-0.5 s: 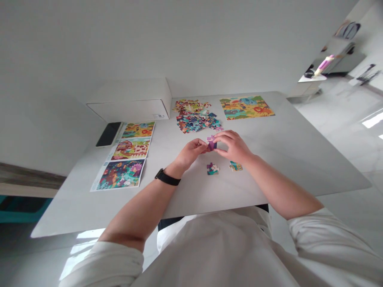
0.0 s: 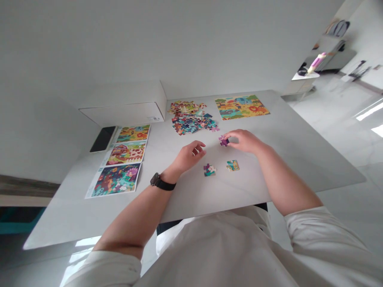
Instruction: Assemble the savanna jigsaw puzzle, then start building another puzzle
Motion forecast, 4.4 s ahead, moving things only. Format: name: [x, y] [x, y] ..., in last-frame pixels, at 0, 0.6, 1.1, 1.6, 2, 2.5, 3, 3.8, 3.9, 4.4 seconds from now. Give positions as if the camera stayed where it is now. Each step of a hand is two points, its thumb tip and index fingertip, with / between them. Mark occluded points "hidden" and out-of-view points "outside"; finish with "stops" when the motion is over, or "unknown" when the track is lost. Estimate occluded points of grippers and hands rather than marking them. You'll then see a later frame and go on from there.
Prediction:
pink and navy puzzle piece: [215, 129] [215, 129] [215, 129] [215, 129] [215, 129] [215, 127] [218, 127] [206, 147] [204, 145] [202, 143]
left hand: [206, 153]/[205, 148] [209, 170]/[214, 168] [209, 170]/[212, 168] [204, 157]/[208, 156] [203, 157]/[207, 156] [202, 157]/[206, 156] [201, 153]/[205, 150] [205, 146]/[200, 147] [204, 146]/[199, 146] [203, 145]/[196, 146]
right hand: [228, 144]/[223, 141] [228, 147]/[223, 147] [227, 147]/[224, 148] [223, 138]/[219, 134] [211, 132]/[212, 125] [212, 132]/[211, 122] [214, 129]/[218, 128] [209, 136]/[207, 137] [212, 130]/[211, 134] [230, 116]/[226, 122]

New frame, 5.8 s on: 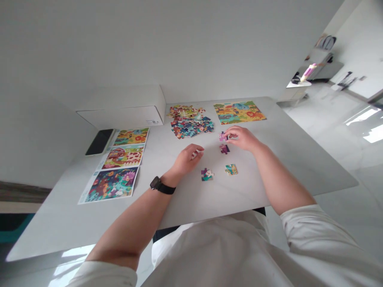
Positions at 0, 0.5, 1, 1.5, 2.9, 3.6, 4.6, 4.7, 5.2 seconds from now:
left hand: [202, 153]/[203, 152] [207, 160]/[210, 158] [207, 161]/[210, 159] [207, 161]/[210, 159] [182, 149]/[181, 145] [183, 150]/[182, 145] [200, 153]/[199, 146] [200, 152]/[198, 146] [199, 151]/[195, 146]
right hand: [225, 142]/[221, 140] [224, 144]/[221, 143] [225, 144]/[221, 144] [227, 143]/[221, 144] [219, 124]/[217, 122] [202, 122]/[203, 118] [202, 146]/[205, 143] [203, 146]/[205, 143] [207, 150]/[206, 144]

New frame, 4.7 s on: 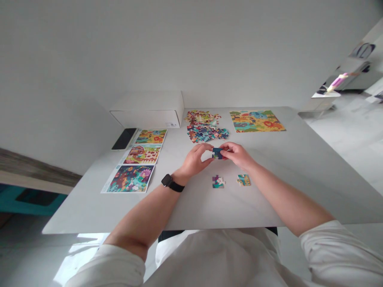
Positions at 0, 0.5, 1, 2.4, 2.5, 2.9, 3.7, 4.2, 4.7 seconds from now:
dark teal corner puzzle piece: [218, 153] [216, 151] [222, 146] [234, 141] stops
left hand: [214, 158]/[212, 152] [213, 157]/[209, 151] [211, 156]/[212, 150] [233, 155]/[234, 146] [233, 156]/[234, 147] [233, 156]/[234, 148] [234, 156]/[235, 148] [234, 156]/[235, 148] [229, 150]/[231, 143]
right hand: [217, 152]/[219, 150] [221, 156]/[220, 151] [226, 150]/[224, 146] [237, 145]/[233, 144] [237, 145]/[233, 145] [237, 145]/[232, 145] [241, 144]/[234, 147] stops

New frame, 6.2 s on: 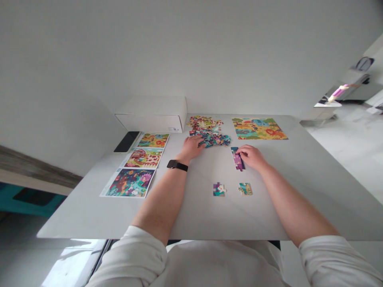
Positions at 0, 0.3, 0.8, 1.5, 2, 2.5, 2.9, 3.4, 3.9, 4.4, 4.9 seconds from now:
navy blue corner puzzle piece: hidden hidden [199, 144] [227, 151] [218, 162] [220, 161] [217, 161] [218, 164] [217, 164] [194, 151] [192, 153]
left hand: [204, 144]/[205, 141] [197, 137]/[200, 134] [203, 147]/[203, 138] [221, 156]/[222, 143] [218, 163]/[211, 162] [217, 163]/[213, 161] [215, 161]/[211, 159] [216, 161]/[213, 158] [218, 173]/[215, 161] [192, 156]/[194, 152] [191, 158]/[195, 154]
right hand: [240, 153]/[235, 155] [240, 153]/[235, 155] [240, 154]/[234, 155] [228, 153]/[231, 150] [221, 163]/[224, 163] [221, 165]/[225, 165] [221, 167]/[223, 159] [224, 169]/[219, 158] [223, 168]/[220, 157] [240, 154]/[240, 142] [242, 152]/[245, 138]

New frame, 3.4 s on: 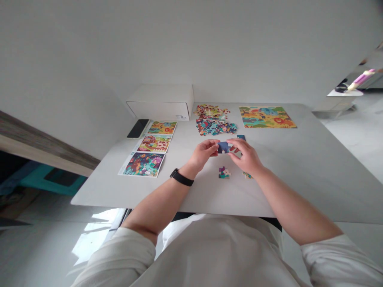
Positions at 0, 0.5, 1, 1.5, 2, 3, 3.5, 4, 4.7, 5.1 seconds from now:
navy blue corner puzzle piece: [223, 147] [223, 147] [200, 137] [198, 140] stops
left hand: [221, 145]/[219, 143] [223, 156]/[221, 145] [198, 141]/[201, 138] [197, 144]/[201, 141] [199, 146]/[201, 141] [213, 153]/[214, 148] [223, 180]/[228, 171] [225, 170]/[227, 165] [212, 148]/[212, 149] [214, 147]/[209, 151]
right hand: [229, 153]/[225, 142] [228, 153]/[226, 142] [245, 139]/[246, 128] [248, 138]/[251, 125] [247, 138]/[250, 126] [243, 144]/[239, 143] [242, 150]/[238, 145] [242, 149]/[238, 144] [230, 128]/[228, 126] [204, 129]/[207, 124]

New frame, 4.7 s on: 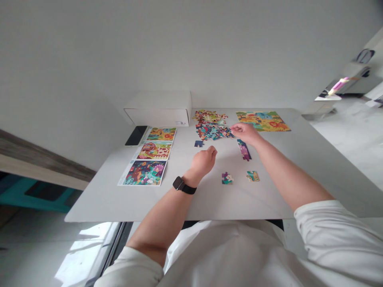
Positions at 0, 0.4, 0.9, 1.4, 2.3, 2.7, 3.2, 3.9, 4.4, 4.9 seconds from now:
red and turquoise puzzle piece: hidden [210, 128] [209, 126] [238, 141] [225, 153] [223, 156] [220, 155] [194, 161] stops
left hand: [215, 153]/[214, 154] [217, 152]/[212, 156] [217, 156]/[212, 154] [216, 154]/[216, 153] [224, 149]/[219, 152] [225, 151]/[223, 152] [220, 151]/[216, 150] [194, 159]/[194, 158] [196, 162]/[193, 160] [197, 156]/[194, 156]
right hand: [230, 133]/[228, 130] [204, 134]/[207, 129] [206, 131]/[206, 129] [237, 143]/[240, 138] [226, 158]/[229, 157] stops

